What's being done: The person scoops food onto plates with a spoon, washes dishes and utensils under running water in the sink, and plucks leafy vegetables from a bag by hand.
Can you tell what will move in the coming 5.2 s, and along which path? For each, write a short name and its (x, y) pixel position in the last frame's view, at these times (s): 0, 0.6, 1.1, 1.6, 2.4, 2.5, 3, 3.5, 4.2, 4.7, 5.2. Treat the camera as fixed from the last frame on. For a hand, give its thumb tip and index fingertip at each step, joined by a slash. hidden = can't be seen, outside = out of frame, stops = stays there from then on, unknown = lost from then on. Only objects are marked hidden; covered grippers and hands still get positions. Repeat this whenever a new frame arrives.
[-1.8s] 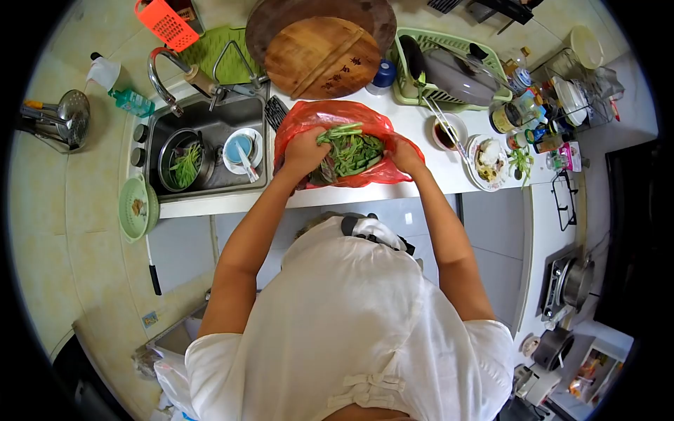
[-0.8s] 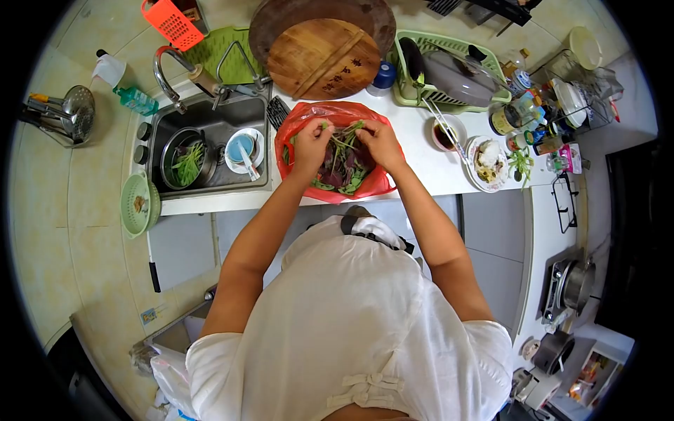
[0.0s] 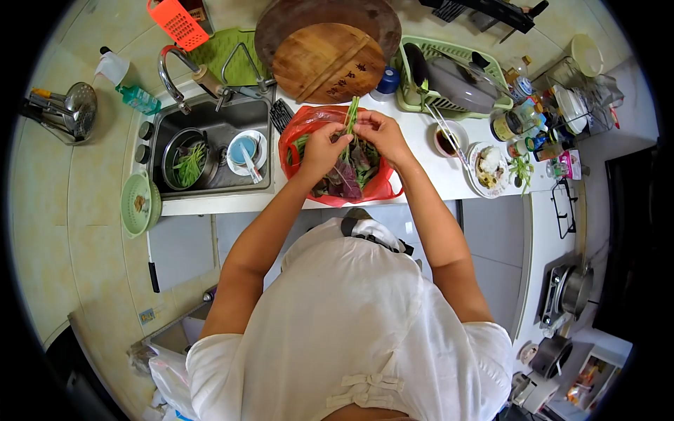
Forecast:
bunch of purple-leaved amaranth: (347, 156) (337, 159) (337, 159) (347, 154) (368, 163) (369, 162) (362, 158) (377, 154) (361, 164) (359, 161) (346, 167)
left hand: (348, 137)/(348, 131) (344, 131)/(348, 137) (341, 132)/(346, 134) (343, 132)/(348, 136) (325, 118)/(336, 129) (324, 117)/(338, 129) (354, 130)/(356, 131) (329, 114)/(332, 121) (337, 117)/(345, 98) (337, 126)/(341, 113) (340, 148)/(335, 148)
right hand: (358, 126)/(354, 124) (375, 118)/(375, 117) (353, 125)/(351, 125) (353, 124)/(346, 125) (361, 127)/(354, 132) (361, 126)/(354, 130) (351, 131)/(344, 123) (371, 122)/(366, 128) (351, 124)/(344, 129) (352, 131)/(345, 135) (350, 147)/(351, 147)

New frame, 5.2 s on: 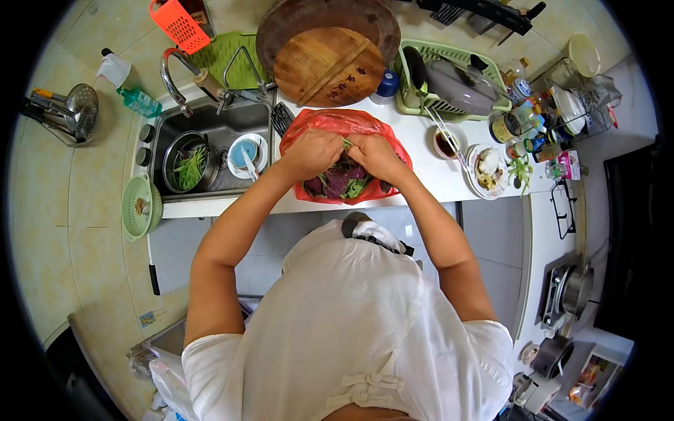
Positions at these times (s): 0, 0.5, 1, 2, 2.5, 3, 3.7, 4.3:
bunch of purple-leaved amaranth: (347, 169) (360, 169) (371, 167) (356, 174) (362, 170) (356, 171) (341, 174) (350, 165)
left hand: (340, 151)/(336, 150) (339, 145)/(336, 158) (333, 173)/(337, 156) (327, 144)/(327, 139) (329, 141)/(328, 139) (330, 139)/(326, 135) (338, 143)/(333, 145) (318, 133)/(320, 140)
right hand: (350, 150)/(351, 150) (354, 144)/(355, 149) (372, 131)/(370, 132) (346, 147)/(343, 140) (357, 130)/(353, 127) (348, 146)/(351, 144) (347, 131)/(339, 139) (358, 126)/(355, 129)

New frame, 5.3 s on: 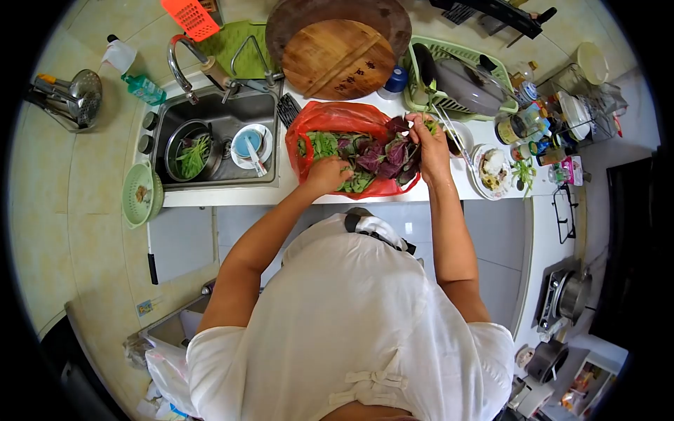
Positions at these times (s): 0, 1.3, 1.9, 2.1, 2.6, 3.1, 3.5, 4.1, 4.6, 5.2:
bunch of purple-leaved amaranth: (394, 154) (373, 163) (363, 179) (379, 167) (380, 152) (324, 153) (253, 163) (182, 151) (190, 154) (190, 154)
left hand: (347, 171)/(343, 168) (339, 152)/(336, 155) (346, 151)/(346, 157) (331, 151)/(331, 157) (329, 157)/(328, 148) (270, 151)/(250, 122) (240, 178)/(223, 143) (178, 160)/(168, 135) (328, 165)/(334, 155) (337, 134)/(339, 119)
right hand: (417, 117)/(407, 119) (357, 157)/(350, 147) (356, 145)/(354, 152) (396, 126)/(389, 130) (426, 107)/(417, 114) (337, 95)/(337, 116) (233, 136)/(227, 139) (295, 156)/(292, 154) (364, 120)/(368, 119) (374, 126)/(374, 121)

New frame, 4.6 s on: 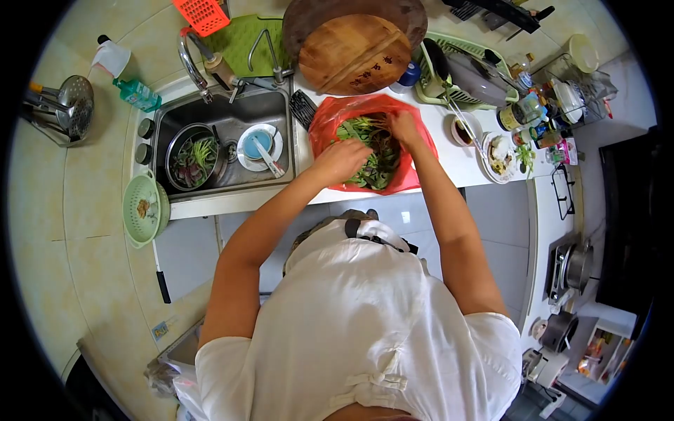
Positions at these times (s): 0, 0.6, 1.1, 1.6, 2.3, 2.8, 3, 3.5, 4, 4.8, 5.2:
red plastic bag: (370, 143) (373, 141) (388, 138) (370, 136) (379, 143) (390, 144) stops
bunch of long green leafy stems: hidden hidden hidden (378, 157) (378, 157) (387, 153) (386, 152) (387, 158) (414, 156) (400, 158) (403, 156)
left hand: (364, 160)/(368, 151) (357, 129)/(358, 114) (391, 142)/(388, 135) (348, 96)/(341, 88) (362, 130)/(364, 128) (372, 136)/(381, 125) (367, 137)/(377, 131) (374, 139)/(374, 144) (363, 133)/(362, 138) (364, 137)/(367, 130) (371, 136)/(372, 127)
right hand: (386, 114)/(388, 113) (403, 120)/(398, 115) (380, 122)/(375, 125) (381, 144)/(371, 127) (404, 119)/(392, 118) (402, 124)/(392, 121) (395, 139)/(386, 128) (382, 141)/(380, 134) (403, 123)/(400, 128) (391, 145)/(391, 138) (392, 135)/(388, 140)

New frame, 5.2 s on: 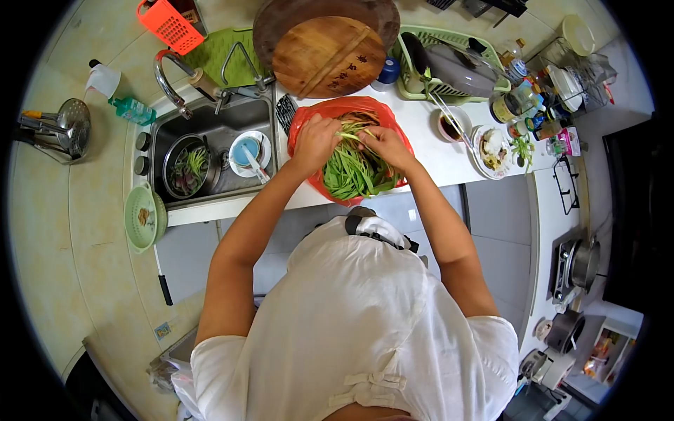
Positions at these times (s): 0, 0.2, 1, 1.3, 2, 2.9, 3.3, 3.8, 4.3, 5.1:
bunch of long green leafy stems: (376, 157) (381, 156) (371, 155) (369, 156) (364, 163) (391, 159) (392, 161) (388, 160) (376, 156) (367, 155)
left hand: (339, 139)/(340, 131) (334, 133)/(335, 130) (316, 133)/(314, 132) (323, 139)/(320, 139) (333, 135)/(332, 136) (326, 128)/(328, 124) (324, 133)/(330, 127) (338, 130)/(341, 123) (329, 133)/(331, 129) (332, 141)/(330, 136)
right hand: (362, 137)/(360, 141) (367, 129)/(362, 133) (367, 138)/(367, 137) (366, 130)/(367, 126) (344, 140)/(342, 137) (366, 127)/(362, 117) (371, 131)/(365, 121) (366, 139)/(362, 133) (359, 138)/(355, 132) (387, 105)/(380, 106)

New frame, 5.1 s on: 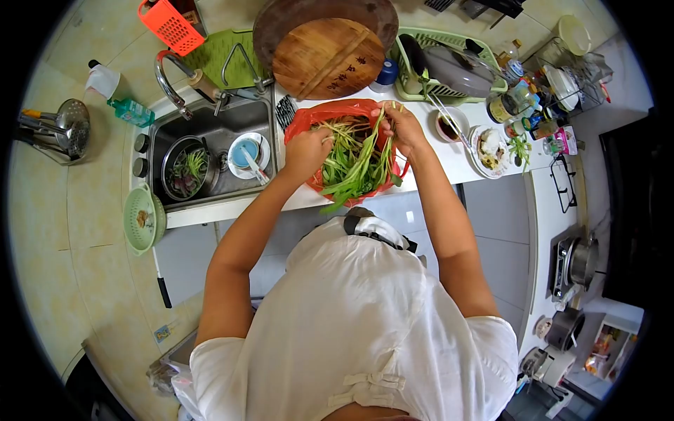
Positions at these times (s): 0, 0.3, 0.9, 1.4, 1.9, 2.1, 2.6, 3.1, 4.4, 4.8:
bunch of long green leafy stems: (368, 155) (357, 157) (352, 156) (353, 148) (340, 148) (342, 151) (348, 155) (383, 157) (364, 157) (369, 157)
left hand: (333, 141)/(330, 136) (355, 149)/(346, 136) (353, 143)/(347, 138) (336, 121)/(342, 115) (332, 118)/(329, 124) (339, 117)/(337, 124) (339, 119)/(341, 125) (335, 149)/(325, 147) (331, 136)/(335, 130) (328, 133)/(331, 129)
right hand: (386, 105)/(380, 106) (379, 104)/(373, 105) (361, 123)/(358, 119) (355, 127)/(348, 128) (343, 135)/(343, 132) (336, 138)/(334, 135) (348, 131)/(344, 134) (389, 112)/(383, 116) (350, 138)/(348, 130) (381, 113)/(377, 114)

